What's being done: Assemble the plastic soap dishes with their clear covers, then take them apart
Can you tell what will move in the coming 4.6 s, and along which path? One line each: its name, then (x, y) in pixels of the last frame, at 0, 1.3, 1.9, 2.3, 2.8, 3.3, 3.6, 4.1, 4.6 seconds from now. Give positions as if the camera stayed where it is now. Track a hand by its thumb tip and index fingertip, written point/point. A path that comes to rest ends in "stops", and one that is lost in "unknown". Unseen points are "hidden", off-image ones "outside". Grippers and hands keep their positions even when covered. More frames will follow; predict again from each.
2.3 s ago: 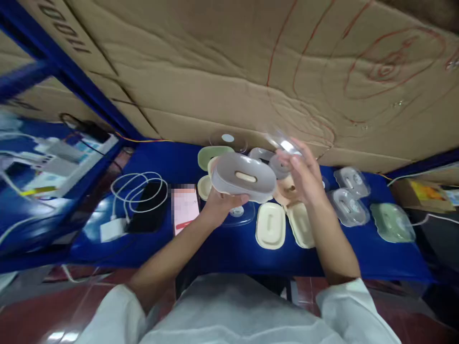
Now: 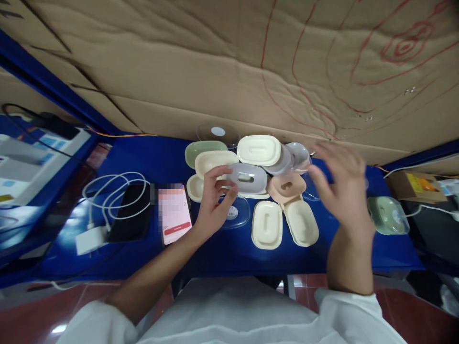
clear soap dish cover: hidden (253, 206) (285, 144) (286, 149) hidden hidden hidden hidden hidden
gray soap dish tray: hidden (253, 207) (246, 192) (233, 184) (257, 147) (292, 143) stops
cream soap dish base: hidden (255, 207) (248, 194) (237, 200) (239, 186) (233, 180) (257, 149) (249, 143) (252, 144)
left hand: (238, 189)/(228, 173) (257, 244)/(247, 182) (245, 218)/(228, 164) (235, 198)/(218, 164) (238, 206)/(216, 161) (230, 189)/(215, 162) (228, 188)/(210, 158) (229, 183)/(221, 171) (238, 194)/(239, 189)
right hand: (306, 169)/(305, 149) (272, 221)/(267, 202) (272, 153)/(272, 132) (238, 211)/(224, 187) (261, 171)/(249, 155) (241, 205)/(228, 186) (261, 175)/(245, 171) (254, 167)/(244, 158) (356, 208)/(374, 202)

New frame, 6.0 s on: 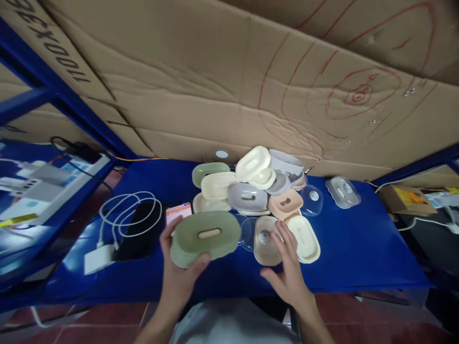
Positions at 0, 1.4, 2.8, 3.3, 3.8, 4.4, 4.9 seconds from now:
green soap dish tray: (207, 237) (261, 215) stops
cream soap dish base: (208, 236) (314, 225) (315, 230) stops
gray soap dish tray: (343, 193) (343, 193) hidden hidden (243, 268) (280, 241) (293, 207)
clear soap dish cover: (344, 191) (344, 191) (286, 262) (312, 200) (315, 203) stops
cream soap dish base: hidden hidden hidden hidden (250, 269) (253, 280) (194, 201)
left hand: (218, 255)/(189, 221) (241, 273)/(243, 256) unknown
right hand: (255, 267)/(264, 231) (318, 244)/(316, 236) (287, 289)/(284, 250) (310, 208)/(315, 196) (303, 276)/(297, 230) (299, 270)/(291, 252) (291, 227)/(292, 212)

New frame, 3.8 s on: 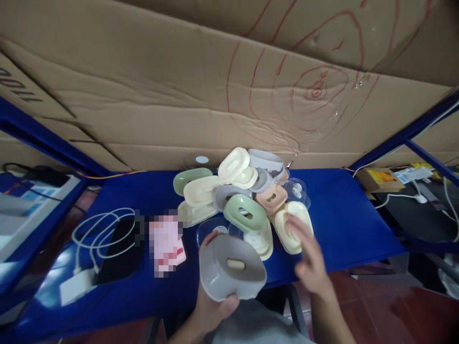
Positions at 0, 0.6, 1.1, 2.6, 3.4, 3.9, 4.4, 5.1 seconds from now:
gray soap dish tray: (233, 268) (269, 236) (280, 202) (283, 206) (280, 211) (267, 225) (261, 233) (227, 271)
cream soap dish base: (235, 267) (239, 274) (175, 208) (200, 187) (198, 190) stops
cream soap dish base: (260, 241) (260, 241) (260, 241) (260, 241) (252, 253) (240, 257) (229, 270) (228, 273)
left hand: (241, 286)/(218, 229) (244, 310)/(225, 240) (193, 227)/(150, 199) (203, 213)/(195, 191) (255, 276)/(248, 271) (237, 291)/(235, 284) (213, 295)/(223, 284) (215, 297)/(220, 282)
right hand: (287, 264)/(279, 222) (282, 259)/(274, 244) (277, 220)/(276, 206) (289, 239)/(303, 221) (284, 233)/(286, 222) (273, 246)/(273, 236) (265, 260)/(263, 252) (243, 291)/(236, 284)

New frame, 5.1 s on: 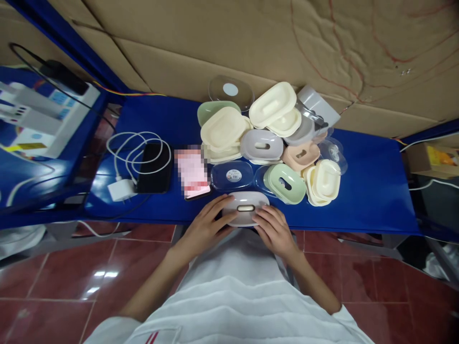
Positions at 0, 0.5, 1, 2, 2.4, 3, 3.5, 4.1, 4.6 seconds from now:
clear soap dish cover: (265, 180) (265, 180) (265, 180) (269, 209) (255, 210) (254, 212) (255, 214) (314, 197) (366, 187)
gray soap dish tray: (245, 208) (245, 207) (242, 211) (244, 211) (251, 210) (251, 212) (252, 214) (312, 198) (365, 188)
cream soap dish base: (245, 210) (245, 209) (241, 212) (244, 212) (250, 211) (251, 213) (251, 215) (311, 201) (364, 191)
left hand: (232, 224)/(239, 214) (232, 224)/(240, 214) (230, 226)/(234, 217) (232, 229)/(233, 202) (243, 226)/(245, 197) (242, 228)/(244, 200) (242, 231)/(244, 201) (265, 228)/(267, 199) (245, 194)/(256, 177)
right hand: (257, 226)/(252, 219) (258, 226)/(251, 215) (270, 211)/(263, 196) (273, 225)/(269, 212) (253, 227)/(247, 221) (252, 231)/(250, 223) (254, 231)/(248, 224) (303, 217)/(327, 207) (341, 192)/(372, 187)

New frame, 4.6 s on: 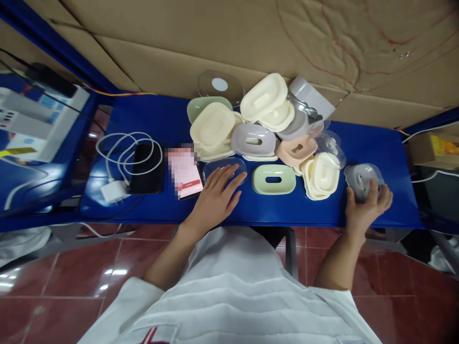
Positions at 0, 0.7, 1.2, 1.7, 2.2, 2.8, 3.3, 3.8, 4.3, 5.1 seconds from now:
green soap dish tray: (273, 179) (278, 180) (268, 196) (252, 205) (260, 196) (256, 190) (291, 187) (390, 160) (386, 158) (386, 158)
cream soap dish base: (326, 174) (326, 174) (326, 174) (326, 174) (326, 174) (326, 174) (326, 174) (326, 174) (326, 170) (256, 184)
cream soap dish base: (212, 125) (216, 140) (248, 207) (251, 208) (260, 198) (256, 193) (290, 190) (389, 162) hidden hidden
cream soap dish base: (316, 183) (316, 183) (316, 183) (316, 183) (316, 183) (316, 183) (316, 183) (316, 183) (316, 175) (271, 196)
clear soap dish cover: (224, 173) (224, 173) (224, 173) (224, 173) (237, 175) (256, 188) (294, 186) (392, 158) (388, 156) (388, 156)
left hand: (238, 192)/(249, 174) (211, 173)/(215, 163) (232, 220)/(243, 212) (231, 214)/(239, 208) (242, 189)/(246, 180) (251, 207)/(258, 185) (249, 214)/(253, 184) (241, 194)/(247, 180) (253, 188)/(258, 178) (250, 200)/(252, 198)
right hand: (339, 187)/(371, 181) (285, 200)/(281, 191) (273, 213)/(268, 208) (257, 225)/(249, 220) (266, 213)/(285, 193) (265, 208)/(271, 188) (297, 205)/(312, 186) (389, 154)/(402, 158) (308, 188)/(316, 180) (271, 209)/(272, 193)

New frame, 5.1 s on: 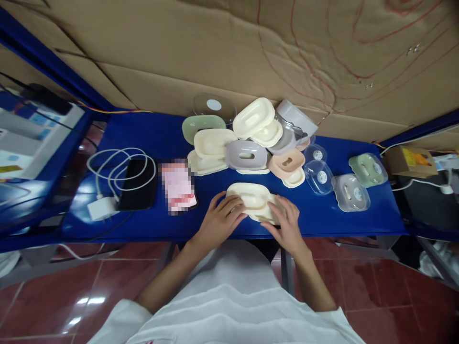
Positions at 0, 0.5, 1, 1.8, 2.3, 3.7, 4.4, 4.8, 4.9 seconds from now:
cream soap dish base: (249, 198) (233, 201) (234, 203) (234, 211) (238, 203) stops
clear soap dish cover: (319, 177) (319, 177) (319, 177) (319, 177) (319, 177) (242, 199) (230, 203) (228, 204) (233, 204)
cream soap dish base: (263, 209) (274, 180) (283, 202) stops
peach soap dish tray: (287, 162) (287, 162) (287, 166) (232, 197) (239, 201) stops
left hand: (243, 213)/(245, 211) (230, 218)/(237, 213) (231, 219)/(236, 216) (227, 222)/(236, 209) (229, 220)/(235, 210) (232, 217)/(223, 186) (232, 220)/(228, 196) (233, 220)/(225, 192) (233, 221)/(222, 189)
right hand: (264, 221)/(265, 205) (279, 190)/(282, 169) (283, 183)/(282, 172) (244, 220)/(239, 209) (252, 216)/(246, 209) (269, 218)/(266, 199) (249, 223)/(240, 212) (247, 219)/(237, 205) (253, 219)/(243, 203)

